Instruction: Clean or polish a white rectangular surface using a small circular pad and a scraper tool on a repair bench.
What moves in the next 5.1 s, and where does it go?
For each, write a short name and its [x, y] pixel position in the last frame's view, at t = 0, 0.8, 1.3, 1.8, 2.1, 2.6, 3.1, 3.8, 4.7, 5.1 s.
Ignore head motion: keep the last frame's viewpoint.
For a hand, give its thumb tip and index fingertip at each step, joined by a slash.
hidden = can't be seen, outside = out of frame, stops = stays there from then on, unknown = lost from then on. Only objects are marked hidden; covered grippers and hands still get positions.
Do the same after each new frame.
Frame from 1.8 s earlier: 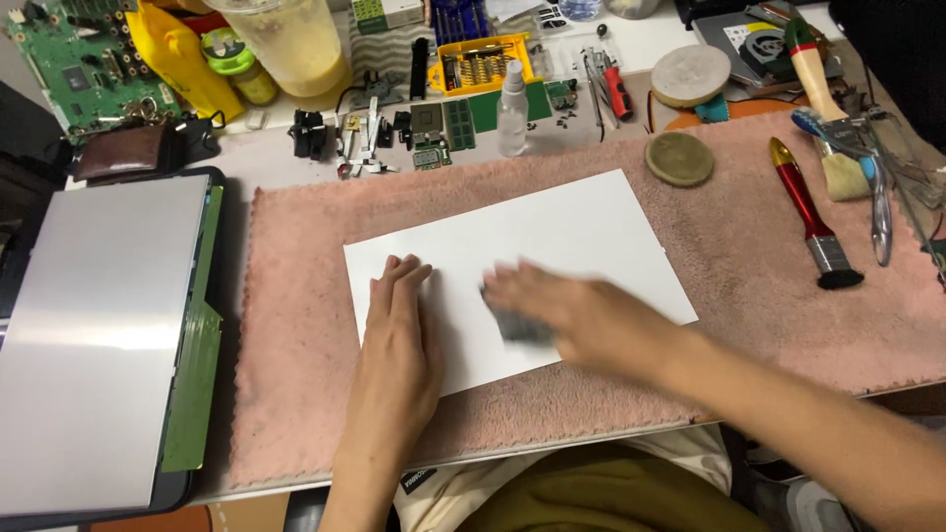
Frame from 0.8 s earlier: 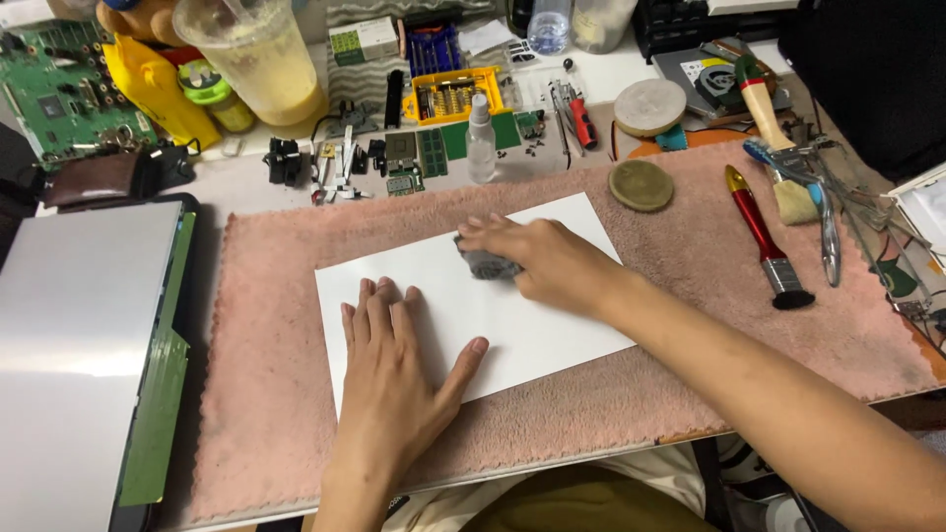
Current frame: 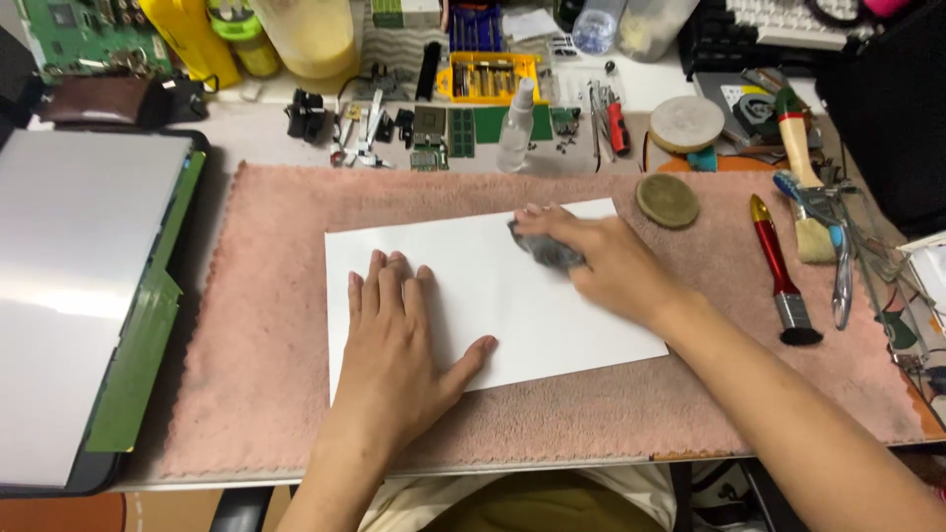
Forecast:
small grey cleaning cloth: [545, 248] [593, 303] [633, 385] [595, 231] [625, 199] [469, 235] [319, 270] [599, 248] [333, 310] [552, 281]
left hand: [490, 343]/[419, 267] [514, 357]/[516, 299] [553, 365]/[512, 300] [554, 362]/[511, 297] [481, 308]/[469, 297] [353, 333]/[336, 302] [326, 330]/[318, 310] [330, 340]/[324, 317] [333, 349]/[257, 229] [322, 352]/[259, 234]
right hand: [575, 270]/[514, 230] [635, 318]/[556, 275] [689, 396]/[589, 341] [604, 253]/[565, 213] [606, 211]/[595, 188] [470, 254]/[460, 228] [348, 264]/[291, 266] [664, 247]/[576, 236] [370, 301]/[320, 305] [585, 288]/[534, 275]

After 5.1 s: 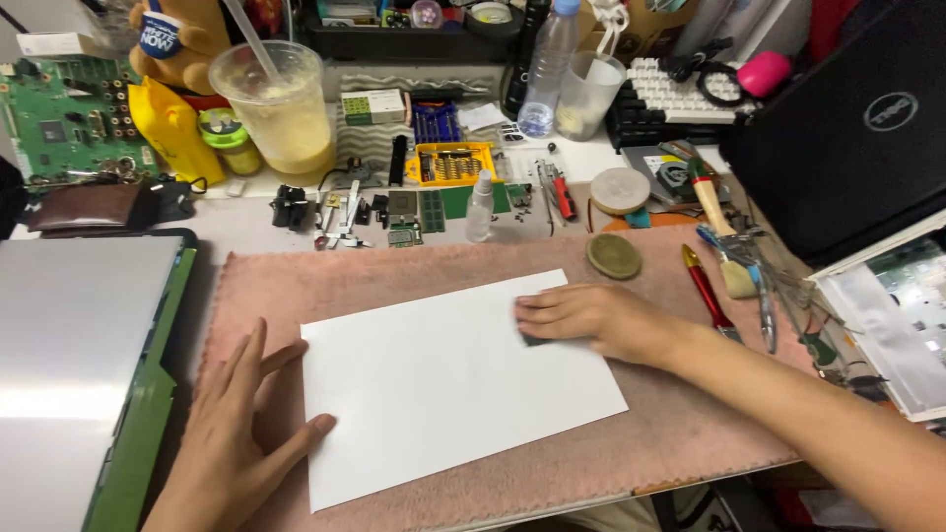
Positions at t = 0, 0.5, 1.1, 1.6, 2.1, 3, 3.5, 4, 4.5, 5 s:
small grey cleaning cloth: [534, 334] [455, 355] [436, 382] [568, 335] [323, 455] [431, 456] [520, 431] [654, 337] [549, 328] [405, 308]
left hand: [326, 427]/[261, 319] [339, 430]/[288, 317] [342, 448]/[318, 348] [335, 418]/[336, 367] [312, 392]/[325, 361] [336, 409]/[329, 371] [332, 409]/[328, 368] [324, 396]/[331, 367] [324, 425]/[300, 436] [327, 432]/[319, 415]
right hand: [563, 337]/[517, 331] [498, 362]/[438, 352] [481, 382]/[426, 383] [630, 341]/[554, 339] [374, 444]/[311, 449] [503, 497]/[420, 452] [545, 424]/[503, 435] [668, 352]/[622, 331] [546, 351]/[554, 298] [395, 318]/[390, 295]

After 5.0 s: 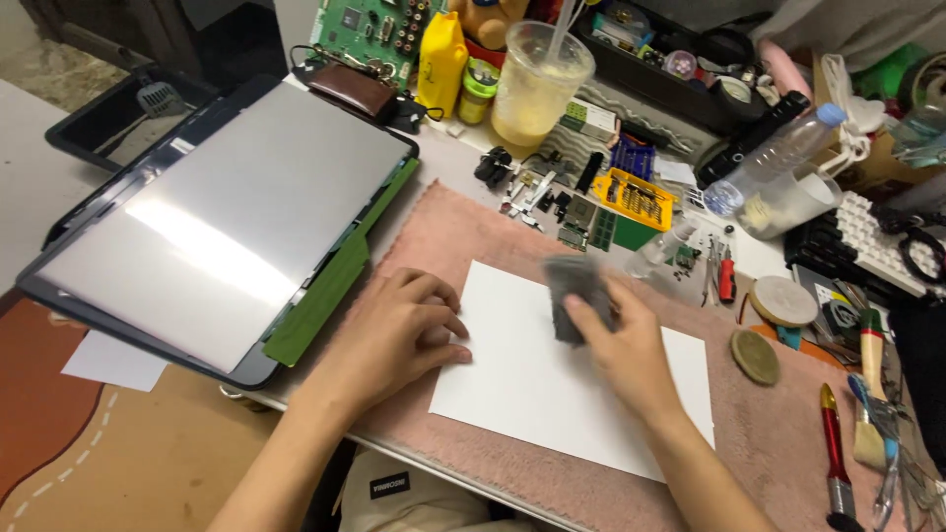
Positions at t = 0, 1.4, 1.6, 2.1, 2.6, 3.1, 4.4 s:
small grey cleaning cloth: [576, 297] [688, 373] [715, 361] [467, 305] [577, 342] [697, 370] [731, 421]
left hand: [459, 361]/[461, 344] [459, 357]/[466, 336] [464, 332]/[470, 324] [480, 347]/[482, 236] [473, 343]/[479, 270] [481, 344]/[491, 281] [472, 330]/[488, 283]
right hand: [567, 300]/[567, 279] [745, 387]/[679, 367] [783, 376]/[700, 349] [487, 317]/[462, 292] [588, 354]/[569, 337] [753, 401]/[683, 370] [764, 441]/[708, 409]

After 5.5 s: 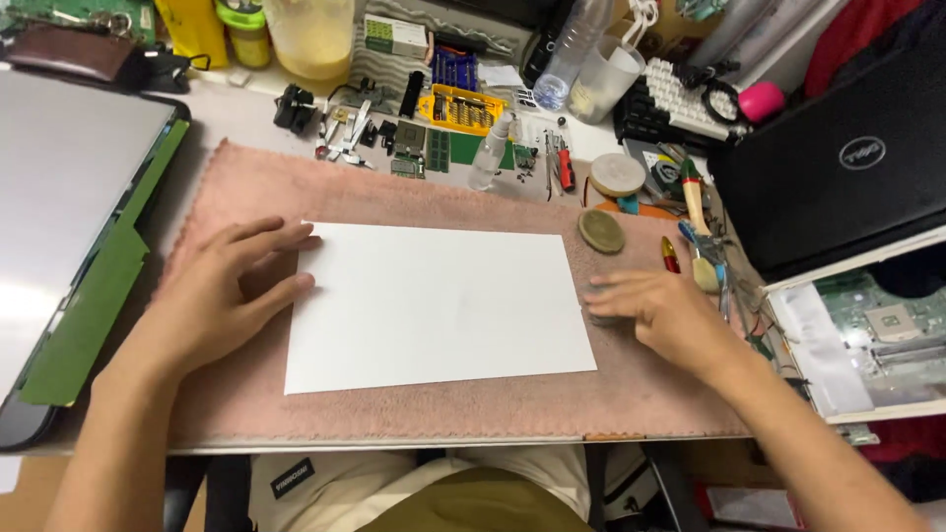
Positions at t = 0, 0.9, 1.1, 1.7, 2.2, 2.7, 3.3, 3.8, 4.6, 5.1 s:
small grey cleaning cloth: [603, 316] [531, 348] [611, 350] [571, 331] [346, 245] [330, 252] [341, 253] [335, 362] [354, 341] [357, 413]
left hand: [312, 287]/[318, 234] [319, 315]/[329, 259] [320, 314]/[330, 262] [316, 304]/[311, 307] [319, 320]/[305, 318] [313, 324]/[297, 313] [330, 323]/[256, 204] [283, 270]/[297, 221] [304, 280]/[330, 261] [320, 297]/[322, 247]
right hand: [635, 320]/[584, 312] [546, 377]/[523, 366] [650, 374]/[598, 361] [558, 322]/[562, 294] [363, 253]/[331, 227] [361, 258]/[309, 246] [349, 263]/[326, 259] [365, 361]/[328, 347] [369, 342]/[355, 343] [374, 401]/[359, 401]

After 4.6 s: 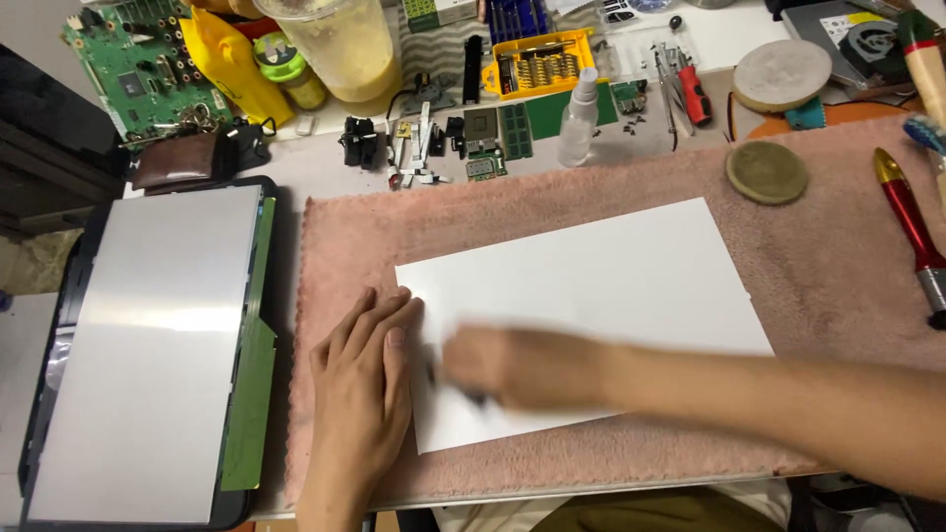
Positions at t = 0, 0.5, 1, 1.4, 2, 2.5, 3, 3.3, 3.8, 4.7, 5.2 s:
small grey cleaning cloth: [461, 383] [478, 467] [478, 376] [486, 257] [516, 303] [571, 436] [564, 326] [591, 358] [631, 411] [660, 363] [698, 372]
left hand: [394, 339]/[418, 304] [419, 343]/[408, 287] [403, 342]/[438, 282] [447, 317]/[453, 287] [450, 320]/[473, 277] [500, 308]/[482, 270] [514, 313]/[489, 272] [523, 310]/[489, 267] [528, 308]/[487, 266] [562, 333]/[483, 272] [562, 332]/[481, 276]
right hand: [478, 378]/[462, 388] [494, 449]/[478, 455] [503, 375]/[478, 377] [500, 269]/[466, 265] [531, 309]/[490, 302] [603, 427]/[550, 423] [582, 328]/[537, 321] [601, 360]/[550, 352] [656, 399]/[586, 389] [653, 368]/[618, 353] [682, 374]/[652, 353]

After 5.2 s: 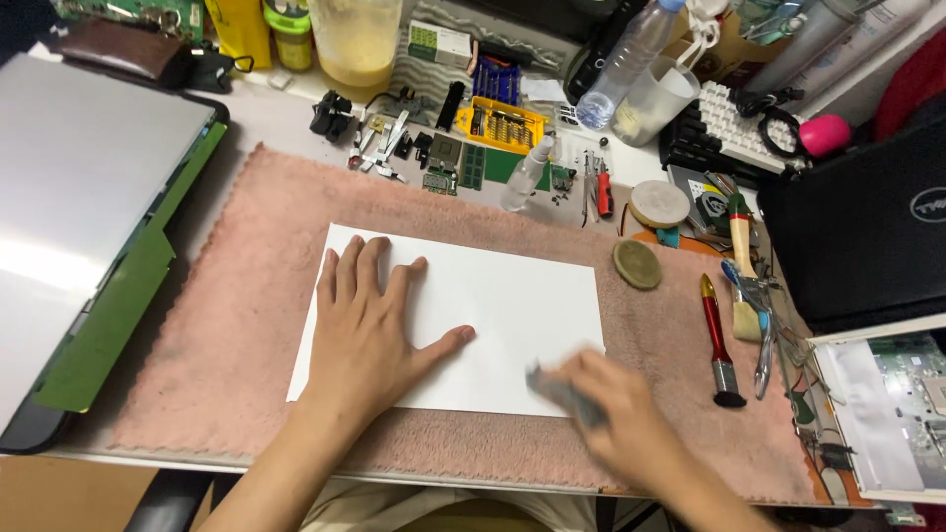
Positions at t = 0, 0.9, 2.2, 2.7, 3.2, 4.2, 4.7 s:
small grey cleaning cloth: [566, 396] [601, 437] [365, 279] [537, 283] [347, 302] [308, 308] [598, 342]
left hand: [471, 335]/[412, 268] [471, 336]/[416, 270] [315, 314]/[295, 310] [287, 305]/[283, 295] [290, 309]/[262, 268] [263, 308]/[269, 263] [261, 326]/[280, 276]
right hand: [553, 396]/[535, 374] [592, 443]/[573, 414] [391, 286]/[358, 279] [590, 294]/[528, 285] [373, 307]/[334, 299] [339, 316]/[307, 316] [644, 355]/[584, 337]

